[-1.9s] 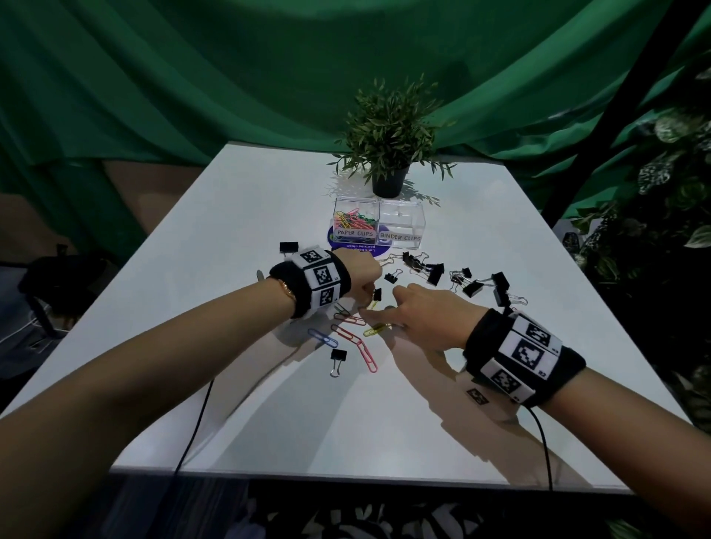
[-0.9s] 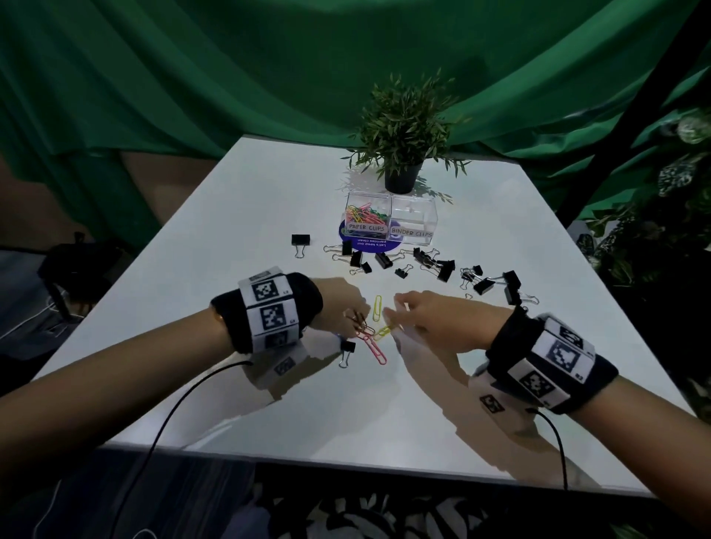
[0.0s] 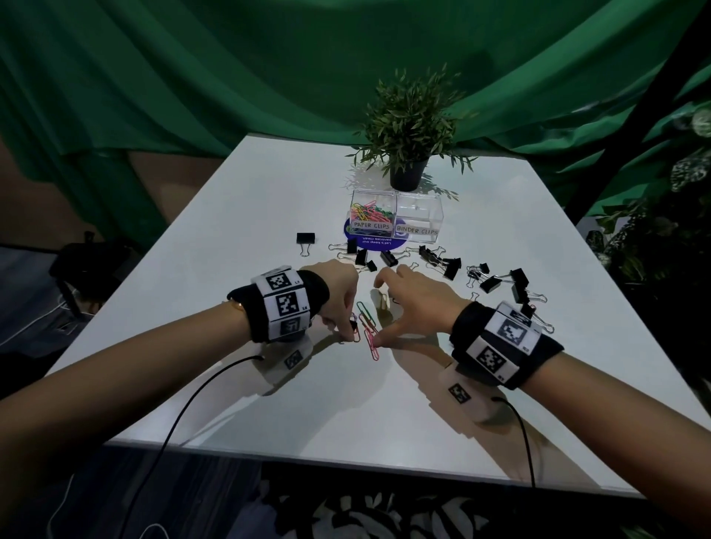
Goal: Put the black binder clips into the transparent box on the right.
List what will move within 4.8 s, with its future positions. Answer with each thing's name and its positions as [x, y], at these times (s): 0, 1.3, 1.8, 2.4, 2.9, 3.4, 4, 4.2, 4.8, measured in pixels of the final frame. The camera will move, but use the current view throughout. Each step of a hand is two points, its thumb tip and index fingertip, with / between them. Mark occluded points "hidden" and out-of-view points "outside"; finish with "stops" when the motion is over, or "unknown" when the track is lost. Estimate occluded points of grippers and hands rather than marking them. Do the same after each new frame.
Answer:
green paper clip: [366, 315] [395, 309] hidden hidden [401, 314] [401, 314] [401, 314] [401, 314] [398, 299]
red paper clip: hidden hidden hidden hidden [405, 289] [405, 289] [405, 289] [406, 290] [421, 291]
red paper clip: [368, 332] [393, 323] [398, 309] [389, 301] [376, 177] hidden hidden hidden hidden
pink paper clip: [372, 346] [399, 331] [400, 312] hidden hidden hidden hidden hidden hidden
yellow paper clip: hidden [415, 330] [403, 305] [396, 300] [408, 179] [387, 188] hidden hidden hidden
yellow paper clip: [384, 301] [384, 301] [416, 300] [412, 216] [409, 155] hidden hidden hidden hidden
left hand: [357, 338]/[340, 322] [399, 345]/[392, 290] [396, 312]/[386, 296] [386, 300]/[376, 299] [372, 187]/[367, 190] [374, 209]/[374, 205] [393, 265]/[378, 269] [425, 316]/[386, 296] [392, 298]/[387, 291]
right hand: [369, 345]/[379, 288] [420, 360]/[422, 303] [398, 325]/[404, 301] [405, 299]/[404, 299] [417, 195]/[421, 198] [386, 194]/[390, 196] [413, 255]/[408, 249] [414, 296]/[406, 285] [432, 293]/[430, 292]

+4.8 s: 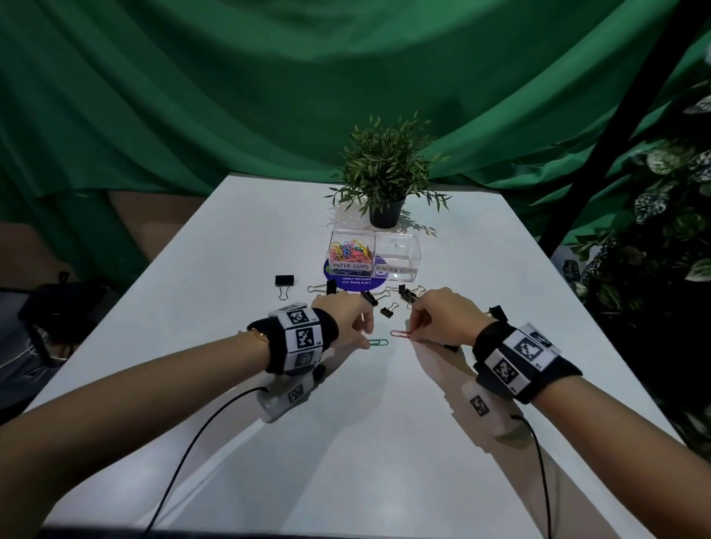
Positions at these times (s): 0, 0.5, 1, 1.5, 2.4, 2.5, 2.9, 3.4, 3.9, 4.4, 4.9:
red paper clip: [401, 333] [395, 275] hidden hidden hidden hidden hidden hidden hidden hidden hidden
black binder clip: [284, 282] hidden hidden hidden [341, 312] [343, 311] [349, 306] [370, 273] hidden hidden hidden
black binder clip: [407, 295] [405, 295] [404, 296] [402, 297] [407, 216] [399, 229] hidden hidden hidden hidden hidden
black binder clip: [432, 308] [432, 308] hidden hidden hidden hidden hidden [419, 312] [431, 320] [426, 312] [413, 246]
left hand: [372, 342]/[367, 334] [352, 281]/[351, 279] [328, 230]/[318, 229] [369, 315]/[344, 288] [354, 305]/[355, 302] [355, 300]/[355, 302] [346, 322]/[351, 297] [389, 259]/[388, 257] [403, 284]/[398, 276] [387, 309]/[386, 303] [396, 234]/[392, 231]
right hand: [412, 335]/[410, 334] [401, 284]/[403, 284] [385, 230]/[381, 232] [413, 308]/[390, 293] [410, 225]/[400, 212] [401, 238]/[392, 227] [376, 287]/[377, 274] [414, 328]/[413, 313] [413, 349]/[412, 317] [419, 326]/[418, 314] [427, 231]/[430, 228]

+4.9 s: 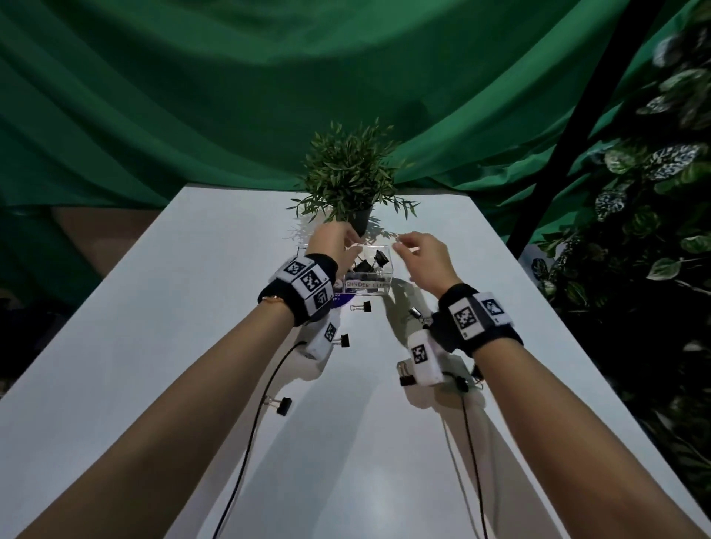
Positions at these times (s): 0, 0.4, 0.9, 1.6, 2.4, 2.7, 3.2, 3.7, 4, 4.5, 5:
large black binder clip: hidden [472, 329] [465, 332] [461, 281] [400, 219] [368, 248] hidden hidden hidden hidden hidden
large black binder clip: hidden [479, 366] [473, 355] [475, 299] [397, 247] hidden hidden hidden hidden hidden hidden
black binder clip: hidden [448, 335] [440, 332] [427, 316] hidden hidden hidden hidden hidden hidden hidden
small black binder clip: [367, 306] [367, 306] [367, 306] [367, 306] [367, 306] [367, 306] [367, 306] [367, 306] [381, 314] [363, 311] [363, 311]
small black binder clip: [344, 340] [344, 340] [344, 340] [344, 340] [344, 340] [344, 340] [344, 340] [344, 340] [375, 348] [361, 336] [361, 336]
small black binder clip: [407, 380] [407, 380] [407, 380] [407, 380] [407, 380] [407, 380] [407, 380] [407, 380] [407, 380] [407, 380] [393, 389]
black binder clip: hidden [463, 386] [463, 386] [463, 386] [463, 386] [463, 386] [463, 386] [463, 386] [458, 387] [419, 365] [418, 332]
left hand: [362, 247]/[358, 244] [445, 343]/[447, 299] [439, 347]/[434, 326] [429, 318]/[422, 304] [364, 269]/[360, 252] [326, 287]/[321, 283] [293, 394]/[285, 364] [354, 354]/[336, 319] [376, 344]/[367, 313] [373, 385]/[351, 324] [401, 398]/[367, 346]
right hand: [394, 243]/[398, 238] [464, 357]/[470, 310] [458, 362]/[457, 326] [464, 298]/[454, 280] [398, 234]/[396, 212] [361, 256]/[358, 243] [371, 260]/[365, 245] [439, 344]/[449, 311] [471, 403]/[474, 363] [421, 382]/[433, 359] [421, 361]/[416, 313]

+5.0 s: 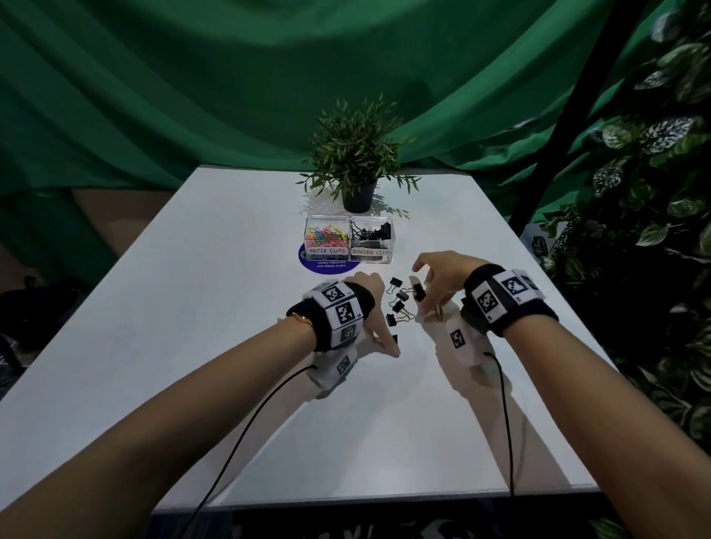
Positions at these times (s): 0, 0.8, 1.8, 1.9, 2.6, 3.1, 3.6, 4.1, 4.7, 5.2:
small black binder clip: [396, 282] [396, 282] [396, 282] [396, 282] [396, 282] [353, 280] [328, 306] [336, 315] hidden hidden
small black binder clip: [391, 320] [391, 320] [391, 320] [391, 320] [391, 320] [365, 290] hidden hidden hidden hidden
small black binder clip: [394, 339] hidden [359, 323] [359, 324] hidden hidden hidden hidden hidden hidden
black binder clip: [418, 291] [384, 296] hidden hidden hidden hidden hidden hidden hidden hidden
left hand: [401, 346]/[371, 305] [368, 312]/[366, 304] [361, 332]/[349, 313] [363, 338]/[351, 318] [374, 221]/[373, 207] [347, 282]/[354, 282] [337, 291]/[333, 292] [331, 322]/[329, 313] [362, 227]/[359, 226] [434, 299]/[442, 297]
right hand: [420, 316]/[416, 276] [391, 304]/[393, 290] [396, 277]/[403, 273] [397, 245]/[402, 243] [409, 287]/[413, 273] [373, 296]/[375, 287] [371, 307]/[377, 294] [382, 241]/[384, 236] [403, 215]/[399, 221] [480, 256]/[474, 263]

